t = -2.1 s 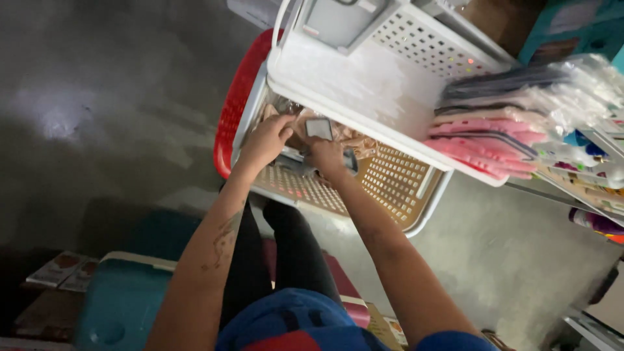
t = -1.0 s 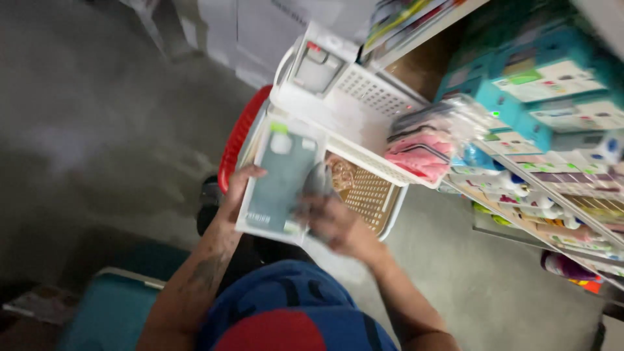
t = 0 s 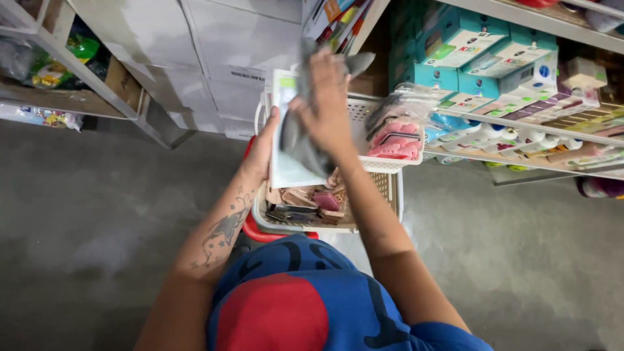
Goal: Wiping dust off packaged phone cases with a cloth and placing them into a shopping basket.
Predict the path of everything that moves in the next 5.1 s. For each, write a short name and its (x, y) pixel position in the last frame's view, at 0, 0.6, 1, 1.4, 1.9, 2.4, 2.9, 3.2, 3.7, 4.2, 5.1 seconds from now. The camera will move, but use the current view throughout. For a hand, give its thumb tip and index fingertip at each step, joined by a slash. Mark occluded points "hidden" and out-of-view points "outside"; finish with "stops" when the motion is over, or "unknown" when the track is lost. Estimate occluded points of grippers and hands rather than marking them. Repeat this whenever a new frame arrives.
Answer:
gray cleaning cloth: (308, 122) (286, 113) (270, 130) (346, 128) (312, 107) (331, 124) (307, 88) (279, 103) (304, 97) (274, 133) (288, 132)
green phone case in white box: (294, 132) (279, 132) (303, 133) (278, 127) (291, 134) (298, 127) (287, 134) (289, 144) (291, 135) (285, 135) (273, 121)
left hand: (274, 109)/(300, 120) (272, 137)/(284, 107) (260, 109)/(295, 104) (238, 95)/(291, 91) (265, 102)/(297, 97) (265, 90)/(278, 93) (270, 100)/(289, 97) (253, 134)/(267, 104) (267, 101)/(292, 94) (274, 121)/(291, 103) (247, 93)/(265, 69)
right hand: (283, 113)/(306, 66) (274, 140)/(286, 95) (258, 176)/(265, 135) (373, 113)/(376, 100) (303, 131)/(325, 101) (312, 130)/(319, 112) (305, 113)/(318, 86) (261, 132)/(256, 100) (288, 123)/(299, 90) (272, 160)/(294, 124) (268, 167)/(289, 128)

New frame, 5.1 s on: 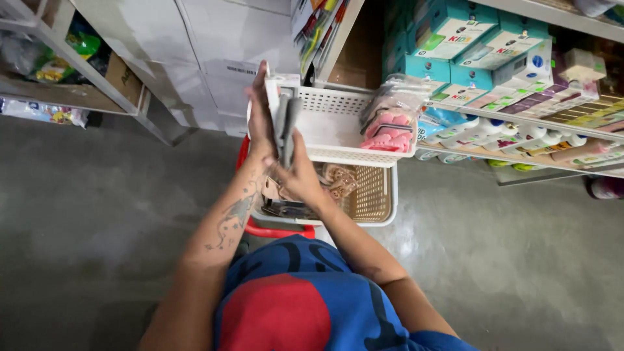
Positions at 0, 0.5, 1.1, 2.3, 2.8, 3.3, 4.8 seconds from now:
gray cleaning cloth: (289, 129) (351, 99) (294, 108) (331, 116) (315, 138) (317, 140) (297, 225)
green phone case in white box: (274, 117) (299, 106) (301, 98) (301, 92) (289, 121) (288, 118) (267, 119)
left hand: (247, 89)/(265, 65) (302, 107)/(301, 103) (270, 83)/(286, 66) (293, 78)/(295, 67) (278, 116)/(271, 103) (272, 116)/(263, 110) (278, 209)/(275, 207)
right hand: (269, 164)/(290, 124) (343, 121)/(362, 96) (279, 137)/(291, 96) (312, 100)/(324, 83) (305, 126)/(316, 121) (305, 125)/(316, 123) (303, 222)/(302, 220)

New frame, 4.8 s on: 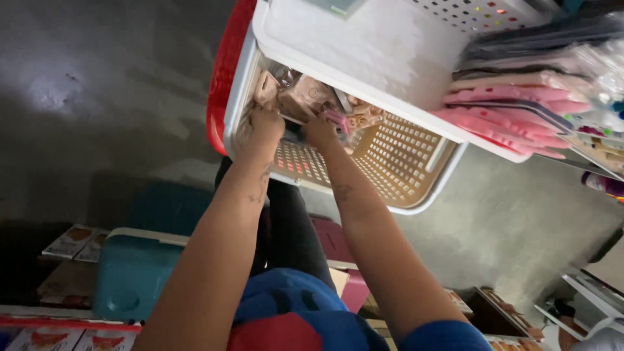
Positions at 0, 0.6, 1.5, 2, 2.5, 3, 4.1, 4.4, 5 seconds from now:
gray cleaning cloth: (300, 135) (343, 155) (309, 120) (348, 45) (407, 38) (417, 72) (378, 62) (444, 65) outside
white Sanptoch phone case pouch: (291, 132) (288, 149) (388, 55) (364, 63) outside (427, 104) outside (394, 6) (412, 90)
left hand: (282, 112)/(280, 106) (294, 122)/(292, 108) outside (200, 65)/outside outside outside outside outside outside
right hand: (308, 133)/(308, 130) (320, 171)/(314, 153) (242, 164)/(257, 67) (237, 58)/outside (304, 68)/outside (374, 99)/(413, 29) (300, 96)/outside (467, 20)/outside outside

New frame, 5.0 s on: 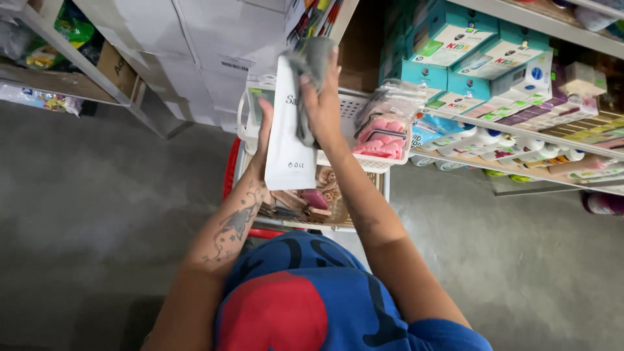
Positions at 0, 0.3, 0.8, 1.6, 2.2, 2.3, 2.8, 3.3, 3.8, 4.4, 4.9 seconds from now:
gray cleaning cloth: (312, 78) (263, 128) (277, 121) (306, 86) (313, 115) (320, 125) (306, 147) (305, 180) (305, 221) (305, 211) (298, 215)
white Sanptoch phone case pouch: (293, 127) (291, 105) (278, 97) (284, 101) (275, 117) (274, 117) (275, 125) (267, 135) stops
dark-edged clear phone case in plastic bag: hidden hidden hidden hidden hidden hidden hidden hidden (303, 194) (307, 203) (286, 199)
left hand: (268, 99)/(301, 88) (246, 116)/(271, 83) (257, 88)/(297, 78) (279, 89)/(269, 68) (262, 108)/(259, 94) (260, 107)/(256, 95) (258, 106)/(251, 96) (258, 137)/(251, 135) (277, 219)/(277, 214) (282, 230)/(283, 230) (291, 193)/(276, 193)
right hand: (294, 93)/(298, 62) (251, 151)/(261, 105) (266, 143)/(287, 103) (308, 91)/(309, 61) (317, 105)/(325, 86) (316, 112)/(326, 98) (290, 137)/(295, 126) (300, 180)/(299, 166) (304, 229)/(303, 220) (302, 211)/(302, 198) (300, 225)/(295, 209)

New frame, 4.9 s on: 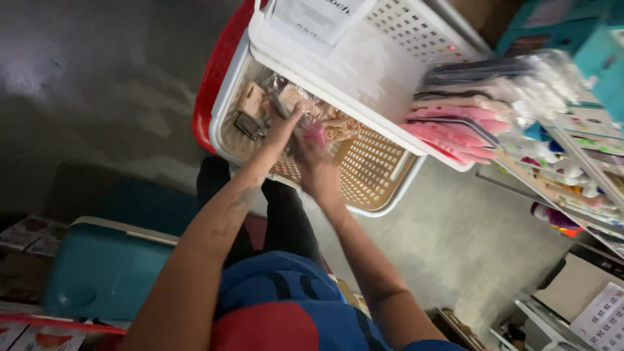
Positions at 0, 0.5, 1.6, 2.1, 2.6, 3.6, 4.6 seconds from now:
gray cleaning cloth: (302, 148) (278, 117) outside outside outside (363, 42) (350, 70)
dark-edged clear phone case in plastic bag: (293, 115) (307, 65) (346, 29) (312, 11) (317, 25) outside (328, 15)
left hand: (300, 107)/(280, 95) (247, 25)/(333, 45) outside outside outside outside outside
right hand: (301, 160)/(302, 139) (244, 179)/(238, 115) (408, 2)/outside outside outside (357, 8)/(380, 8) (355, 42)/(368, 40)

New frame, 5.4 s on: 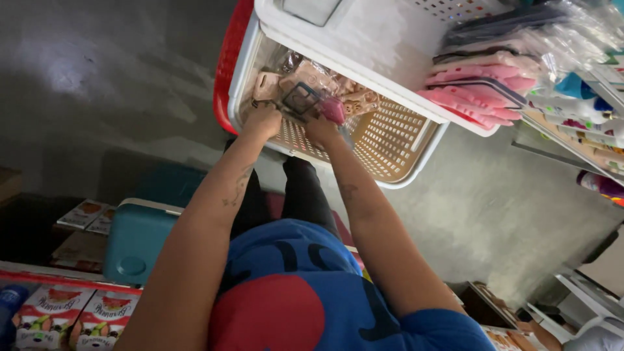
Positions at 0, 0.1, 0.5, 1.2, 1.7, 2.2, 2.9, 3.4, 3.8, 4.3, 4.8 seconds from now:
gray cleaning cloth: (312, 119) (311, 127) (337, 173) (401, 10) outside outside (372, 16) (384, 31) outside outside outside
dark-edged clear phone case in plastic bag: (288, 114) (290, 114) (317, 105) outside outside outside outside outside outside outside outside
left hand: (275, 121)/(274, 121) (274, 118)/(274, 116) (304, 157)/(299, 65) outside outside outside outside outside outside outside outside
right hand: (310, 131)/(305, 117) (309, 133)/(308, 128) (345, 159)/(320, 135) (327, 40)/outside (321, 44)/outside (441, 0)/outside (298, 78)/outside (386, 29)/outside outside outside outside

